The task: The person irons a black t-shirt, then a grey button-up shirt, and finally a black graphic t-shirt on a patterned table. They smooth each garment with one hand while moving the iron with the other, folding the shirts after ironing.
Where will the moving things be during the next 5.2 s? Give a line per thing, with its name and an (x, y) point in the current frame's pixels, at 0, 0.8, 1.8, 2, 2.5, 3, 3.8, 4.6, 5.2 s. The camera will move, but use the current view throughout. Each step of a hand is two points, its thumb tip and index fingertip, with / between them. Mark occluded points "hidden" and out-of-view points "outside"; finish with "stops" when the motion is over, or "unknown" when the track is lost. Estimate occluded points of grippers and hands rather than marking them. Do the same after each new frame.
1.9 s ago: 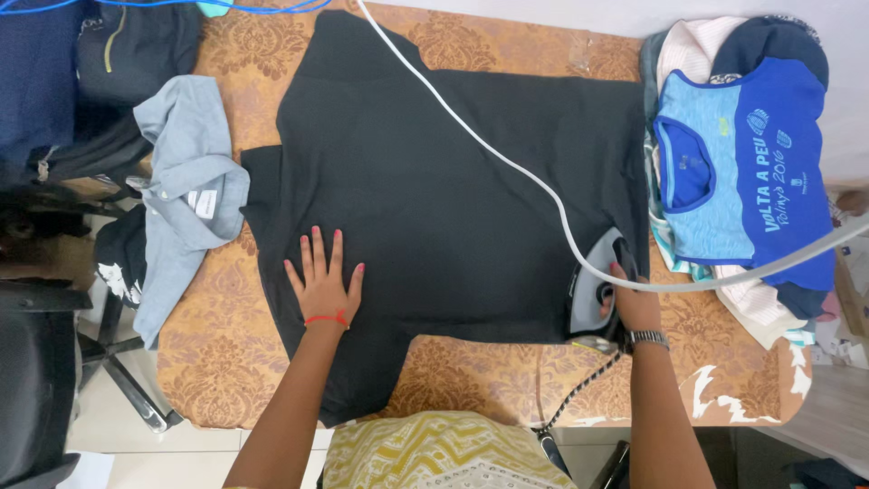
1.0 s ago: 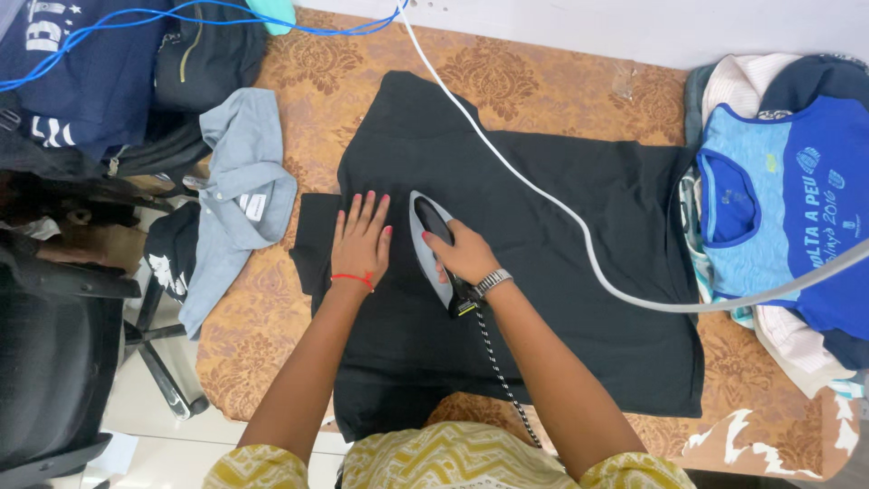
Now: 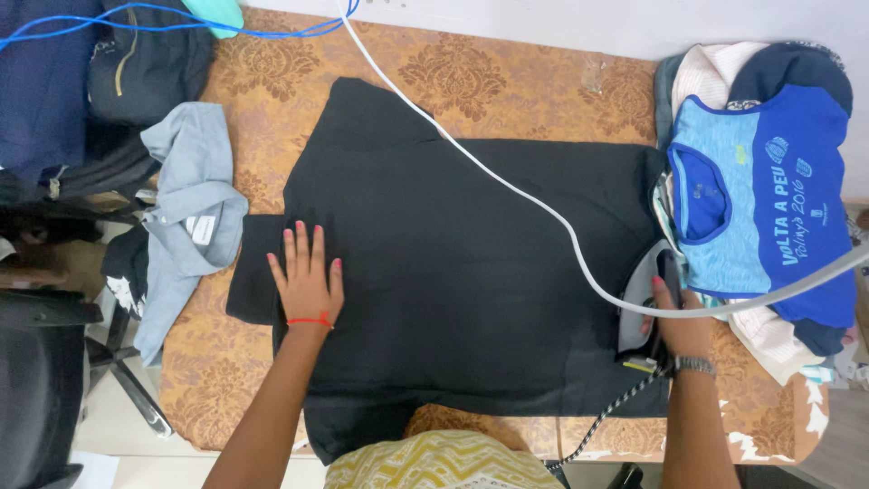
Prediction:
black t-shirt: (462, 272) (462, 272) (471, 312) (470, 318) (475, 333) (449, 305) (452, 286) stops
black and grey iron: (652, 307) (527, 291) (575, 284) (566, 287) (561, 283) (558, 279) (434, 256) (478, 256) (655, 329)
left hand: (342, 258)/(323, 223) (413, 291)/(396, 253) (336, 161)/(301, 151) (359, 172)/(342, 184) (430, 349)/(438, 336) (284, 206)/(246, 189) (357, 230)/(346, 202) (360, 225)/(338, 192) (357, 219)/(340, 185)
right hand: (654, 281)/(660, 300) (518, 293)/(534, 283) (571, 261)/(587, 267) (565, 268)/(574, 282) (562, 262)/(567, 275) (557, 258)/(579, 258) (419, 226)/(433, 243) (469, 233)/(485, 244) (671, 303)/(664, 324)

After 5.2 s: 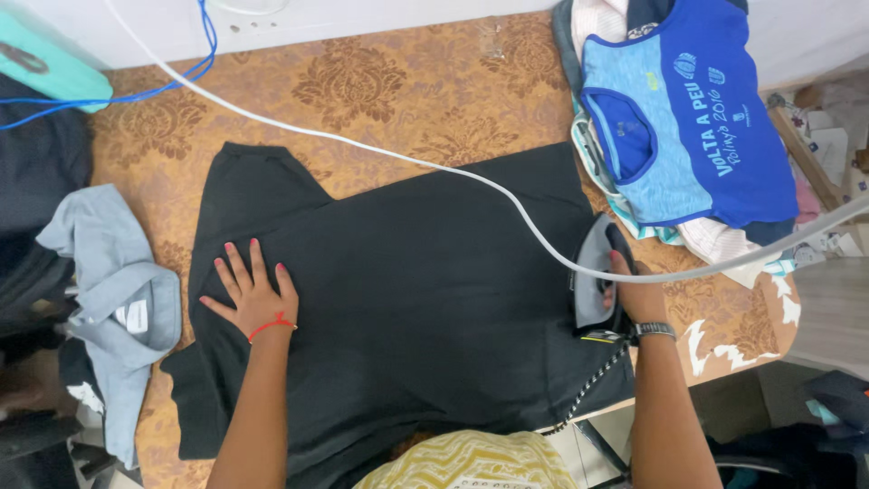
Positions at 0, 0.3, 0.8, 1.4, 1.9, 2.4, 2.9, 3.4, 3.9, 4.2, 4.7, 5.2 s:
black t-shirt: (394, 312) (394, 312) (394, 312) (394, 312) (394, 312) (394, 289) (410, 259) (409, 291) stops
black and grey iron: (602, 281) (578, 257) (598, 169) (573, 199) (571, 172) (591, 347) (618, 277) (382, 381) (523, 312) (634, 298) (534, 348) (626, 331)
left hand: (281, 269)/(251, 241) (464, 244)/(451, 206) (490, 252)/(470, 211) (487, 249)/(468, 207) (484, 247)/(465, 207) (337, 271)/(311, 245) (322, 246)/(290, 217) (342, 373)/(309, 349) (344, 367)/(312, 342) (344, 367)/(310, 342) (437, 388)/(401, 331) (383, 362)/(371, 333)
right hand: (607, 252)/(609, 273) (568, 239)/(579, 253) (582, 151)/(586, 174) (556, 180)/(565, 196) (555, 151)/(564, 176) (592, 337)/(606, 341) (616, 249)/(621, 269) (365, 381)/(390, 353) (521, 276)/(535, 285) (649, 258)/(649, 279) (526, 336)/(541, 332) (616, 298)/(620, 307)

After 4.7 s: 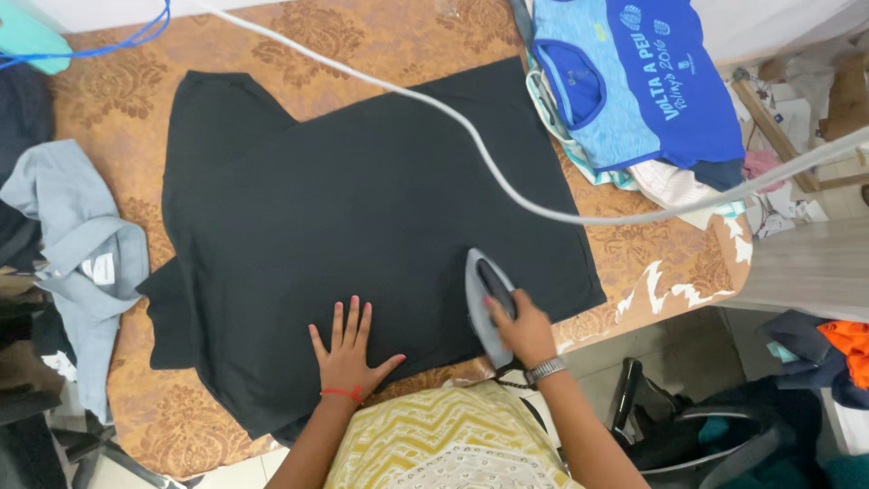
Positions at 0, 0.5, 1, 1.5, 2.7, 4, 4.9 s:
black t-shirt: (373, 238) (373, 238) (373, 238) (373, 238) (373, 238) (424, 288) (854, 78)
black and grey iron: (494, 310) (577, 292) (300, 272) (414, 206) (642, 271) (663, 265) (663, 265)
left hand: (404, 358)/(366, 303) (347, 333)/(335, 304) (266, 265)/(236, 239) (266, 261)/(232, 236) (235, 388)/(171, 400) (315, 466)/(304, 426) (831, 99)/(854, 44)
right hand: (488, 300)/(506, 298) (574, 258)/(581, 268) (295, 261)/(324, 243) (422, 183)/(438, 191) (646, 245)/(650, 260) (322, 267)/(314, 253) outside

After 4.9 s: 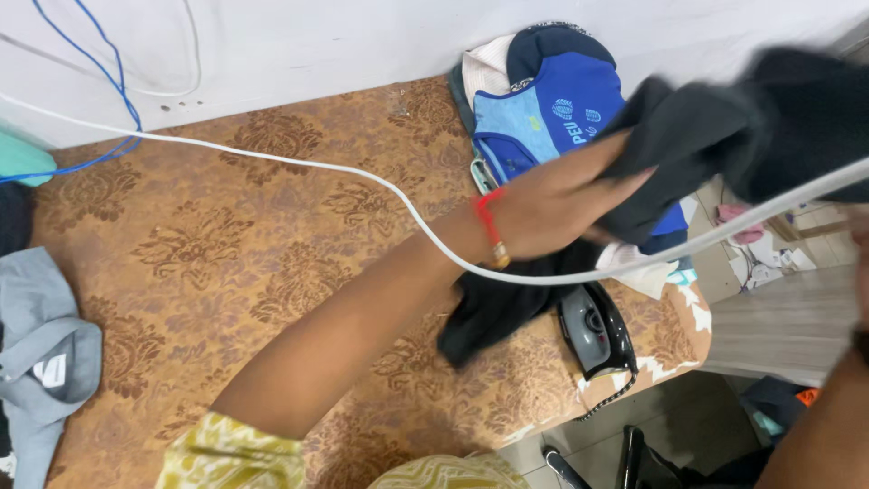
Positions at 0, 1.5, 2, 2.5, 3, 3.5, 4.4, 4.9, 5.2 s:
black t-shirt: (679, 156) (560, 136) stops
grey button-up shirt: (43, 360) (43, 360) (43, 360) (54, 364) (32, 435) (192, 432) (397, 328) (549, 366) (578, 374)
left hand: (624, 187)/(649, 138) (349, 279)/(351, 262) (149, 368)/(83, 360) (118, 369)/(104, 374) (110, 428)/(116, 407) (421, 382)/(423, 356) (131, 320)/(126, 310) outside outside
right hand: (795, 206)/(792, 178) (542, 233)/(513, 237) (429, 304)/(425, 308) (436, 299)/(416, 312) (396, 299)/(338, 321) (404, 362)/(369, 345) (582, 244)/(591, 232) (651, 145)/(673, 137) (571, 59)/(602, 30)

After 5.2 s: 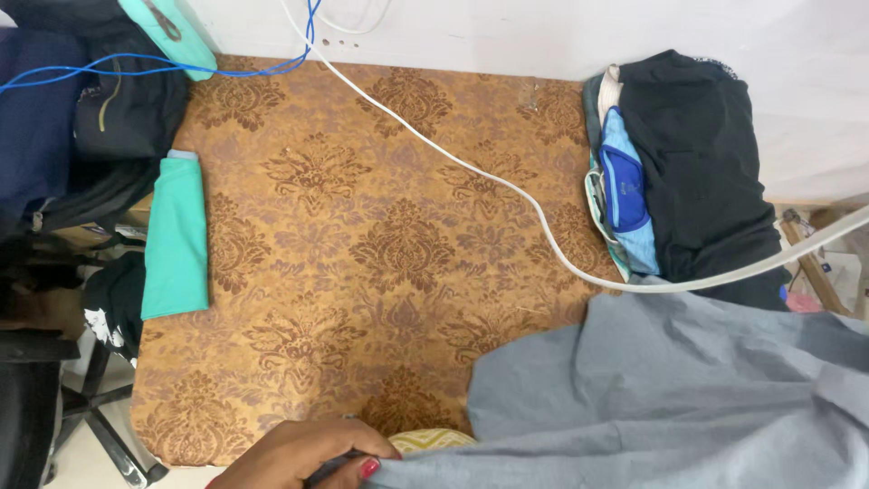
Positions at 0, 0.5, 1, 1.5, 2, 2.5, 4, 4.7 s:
black and grey iron: (666, 364) (666, 364) (666, 364) (666, 364) (666, 364) (666, 364) (483, 191) (422, 205)
grey button-up shirt: (665, 401) (390, 243) (321, 190) (315, 267) (319, 271) (288, 295) stops
left hand: (364, 461)/(380, 451) (229, 340)/(206, 315) (347, 310)/(348, 297) (269, 420)/(270, 415) (375, 192)/(377, 167) (316, 224)/(279, 200) (357, 214)/(324, 182) (343, 211)/(316, 179)
right hand: (724, 124)/(766, 107) (450, 174)/(470, 125) (469, 273)/(473, 244) (463, 387)/(457, 386) (539, 202)/(542, 193) (600, 266)/(636, 245) (479, 174)/(491, 193) (419, 198)/(439, 210)

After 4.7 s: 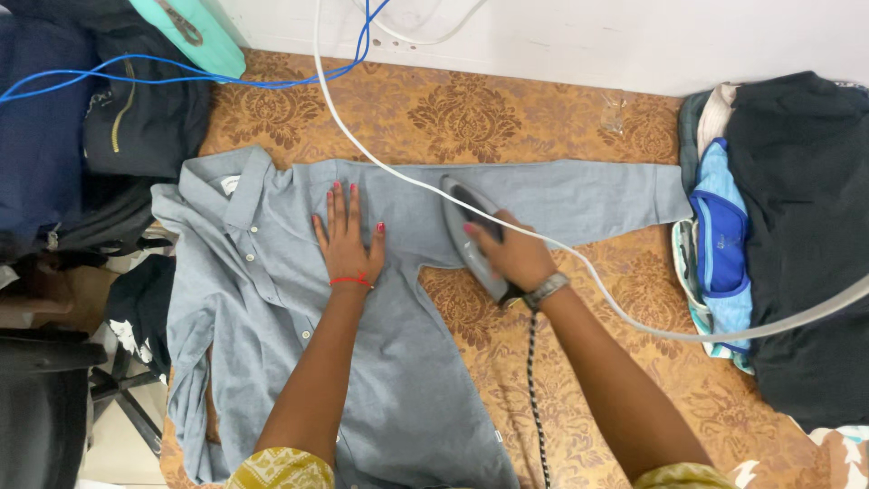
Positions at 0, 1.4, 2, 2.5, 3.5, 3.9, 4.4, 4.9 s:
black and grey iron: (481, 242) (684, 408) (684, 408) (684, 408) (684, 408) (684, 408) (668, 384) (615, 376)
grey button-up shirt: (319, 319) (319, 319) (320, 327) (439, 290) (451, 261) stops
left hand: (381, 225)/(350, 186) (418, 264)/(384, 223) (297, 191)/(291, 161) (456, 113)/(447, 89) (372, 153)/(332, 116) (429, 368)/(409, 325) (456, 442)/(453, 398) (460, 470)/(471, 439)
right hand: (476, 224)/(496, 233) (693, 357)/(732, 356) (483, 246)/(514, 213) (737, 180)/(738, 188) (509, 388)/(517, 349) (538, 420)/(568, 370) (684, 387)/(708, 384) (617, 374)/(620, 364)

